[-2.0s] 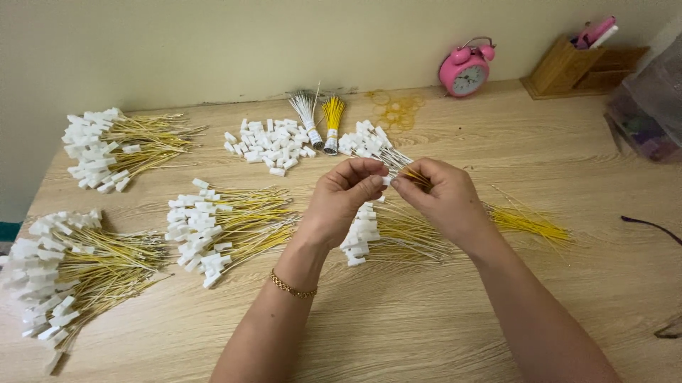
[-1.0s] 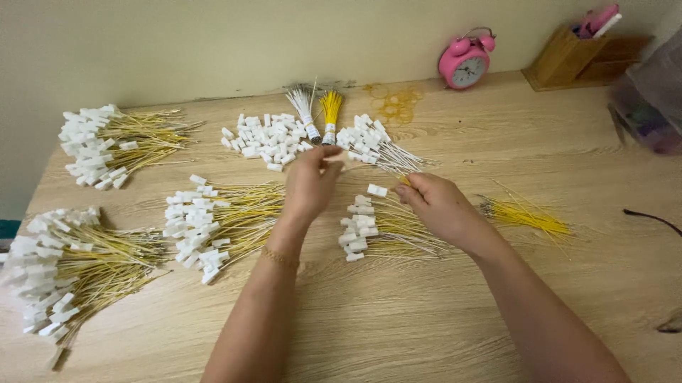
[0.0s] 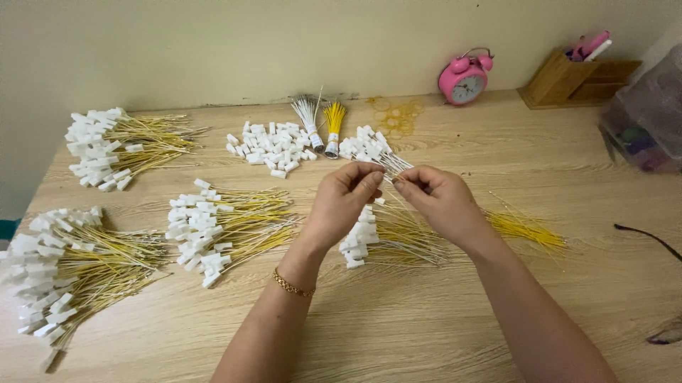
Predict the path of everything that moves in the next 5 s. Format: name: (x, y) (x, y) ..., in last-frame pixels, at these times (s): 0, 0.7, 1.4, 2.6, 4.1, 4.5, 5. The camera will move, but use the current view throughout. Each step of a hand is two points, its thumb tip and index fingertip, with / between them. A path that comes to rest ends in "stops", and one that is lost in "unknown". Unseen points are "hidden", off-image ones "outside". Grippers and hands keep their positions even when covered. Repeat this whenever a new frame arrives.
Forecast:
white connector with wire: (380, 176) (385, 180) (385, 183) (389, 185) (395, 214) stops
white connector with wire: hidden hidden hidden hidden (351, 165) (368, 164) (387, 175)
small bunch of yellow wires: (403, 182) (402, 180) (402, 183) (413, 186) (420, 172) (414, 173) (420, 176)
left hand: (378, 176)/(385, 172) (384, 180)/(389, 182) (384, 180)/(388, 184) (376, 174)/(382, 175) (350, 169)/(348, 161) (363, 167)/(366, 161) (376, 171)/(385, 164)
right hand: (399, 185)/(397, 187) (399, 185)/(397, 187) (398, 184)/(395, 187) (401, 192)/(401, 188) (418, 176)/(417, 176) (408, 178)/(404, 175) (408, 179)/(408, 174)

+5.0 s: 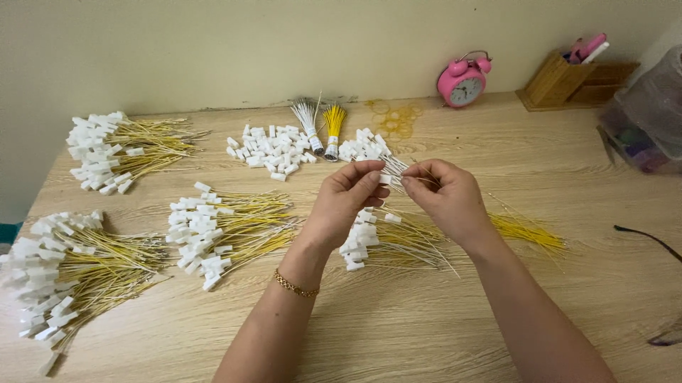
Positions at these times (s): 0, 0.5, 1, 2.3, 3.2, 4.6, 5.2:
white connector with wire: hidden hidden hidden hidden (369, 177) (394, 188) (392, 186)
left hand: (374, 174)/(383, 167) (373, 175)/(384, 171) (374, 175)/(383, 174) (377, 180)/(384, 182) (365, 179)/(362, 175) (376, 180)/(384, 173) (377, 181)/(383, 176)
right hand: (406, 182)/(405, 178) (406, 183)/(408, 180) (406, 187)/(409, 181) (397, 189)/(401, 185) (404, 182)/(407, 187) (400, 196)/(402, 190) (398, 191)/(403, 188)

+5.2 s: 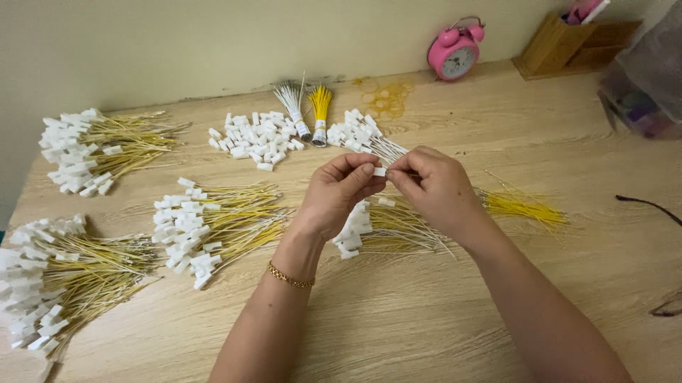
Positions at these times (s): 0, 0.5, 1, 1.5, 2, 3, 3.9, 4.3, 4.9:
white connector with wire: (379, 171) (400, 182) (389, 217) (386, 277) stops
white connector with wire: hidden hidden hidden hidden hidden hidden hidden (350, 151) (369, 165)
single yellow wire: hidden hidden hidden hidden (505, 188) (461, 147) (448, 127) (415, 138) (388, 161)
left hand: (369, 167)/(375, 161) (391, 202)/(379, 194) (383, 201)/(389, 189) (390, 203)/(387, 196) (392, 203)/(389, 190) (382, 233)/(372, 213) (349, 150)/(355, 143) (350, 155)/(353, 146) (359, 168)/(368, 156)
right hand: (391, 175)/(396, 173) (415, 188)/(424, 192) (404, 212)/(404, 218) (484, 178)/(489, 172) (509, 189)/(518, 189) (462, 151)/(461, 146) (454, 134)/(452, 129) (412, 143)/(413, 144) (391, 165)/(395, 163)

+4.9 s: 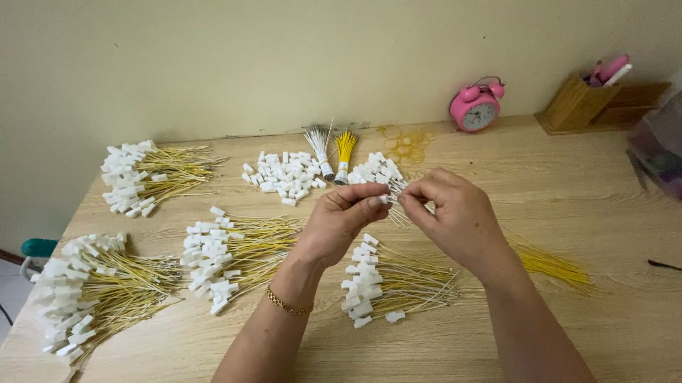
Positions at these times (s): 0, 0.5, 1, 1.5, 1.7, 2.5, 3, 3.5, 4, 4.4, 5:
white connector with wire: (384, 199) (386, 198) (385, 198) (381, 243) (385, 260) stops
white connector with wire: hidden hidden hidden hidden hidden (392, 168) (375, 181) (374, 181) (360, 174) (387, 188) (386, 192)
small bunch of yellow wires: hidden hidden hidden hidden hidden (518, 229) (551, 187) (539, 154) (566, 160) (434, 188) (426, 193)
left hand: (374, 200)/(383, 190) (375, 196)/(382, 190) (374, 196)/(381, 191) (359, 176)/(360, 167) (366, 188)/(370, 178) (392, 169)/(391, 165) (371, 185)/(374, 176) (373, 187)/(375, 177) (362, 178)/(365, 168) (378, 189)/(383, 180) (373, 190)/(383, 182)
right hand: (403, 200)/(407, 198) (400, 196)/(404, 197) (396, 200)/(404, 199) (396, 236)/(404, 242) (402, 261)/(404, 260) (513, 234)/(523, 230) (549, 195)/(555, 196) (535, 163)/(538, 159) (567, 164)/(563, 167) (422, 195)/(421, 192) (406, 197)/(407, 191)

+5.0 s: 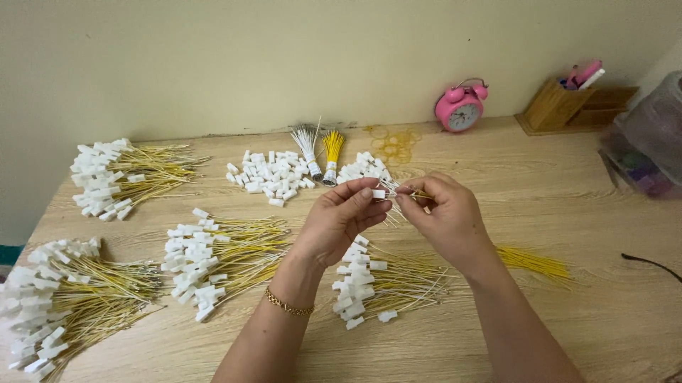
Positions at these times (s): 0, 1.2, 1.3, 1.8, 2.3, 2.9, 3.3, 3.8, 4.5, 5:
white connector with wire: (378, 194) (384, 201) (383, 205) (365, 233) (365, 233) hidden hidden hidden hidden hidden
small bunch of yellow wires: (420, 195) (408, 200) (410, 203) (469, 152) (456, 169) (407, 194) (411, 195) (414, 194) (414, 200) (404, 198)
left hand: (365, 191)/(375, 184) (373, 197)/(381, 191) (372, 200)/(379, 194) (371, 218)/(372, 209) (369, 184)/(369, 172) (374, 200)/(377, 189) (378, 200)/(381, 200) (365, 192)/(373, 185) (356, 184)/(371, 192) (363, 186)/(374, 198)
right hand: (400, 199)/(400, 192) (394, 205)/(398, 202) (395, 209)/(397, 206) (466, 152)/(465, 159) (439, 172)/(439, 171) (393, 198)/(395, 196) (393, 202)/(393, 196) (398, 198)/(397, 194) (397, 202)/(399, 199) (392, 203)/(392, 196)

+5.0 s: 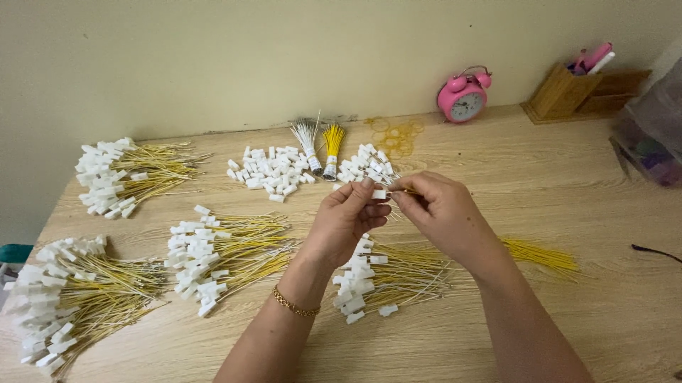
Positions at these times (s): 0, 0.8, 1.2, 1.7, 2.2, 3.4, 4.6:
white connector with wire: (379, 195) (367, 224) (371, 220) (371, 220) (371, 220) (371, 220) hidden
white connector with wire: hidden hidden hidden hidden (385, 179) (386, 189) (374, 240)
small bunch of yellow wires: (407, 191) (461, 147) (448, 159) (442, 156) (409, 182) (415, 189) (451, 154)
left hand: (365, 180)/(377, 192) (369, 209)/(365, 218) (373, 167)/(378, 158) (378, 168)/(377, 163) (382, 187)/(385, 182) (373, 184)/(383, 181) (376, 239)/(376, 235)
right hand: (394, 196)/(394, 190) (463, 149)/(452, 152) (437, 163)/(439, 162) (437, 160)/(435, 158) (402, 188)/(402, 186) (400, 192)/(400, 192) (446, 159)/(443, 158)

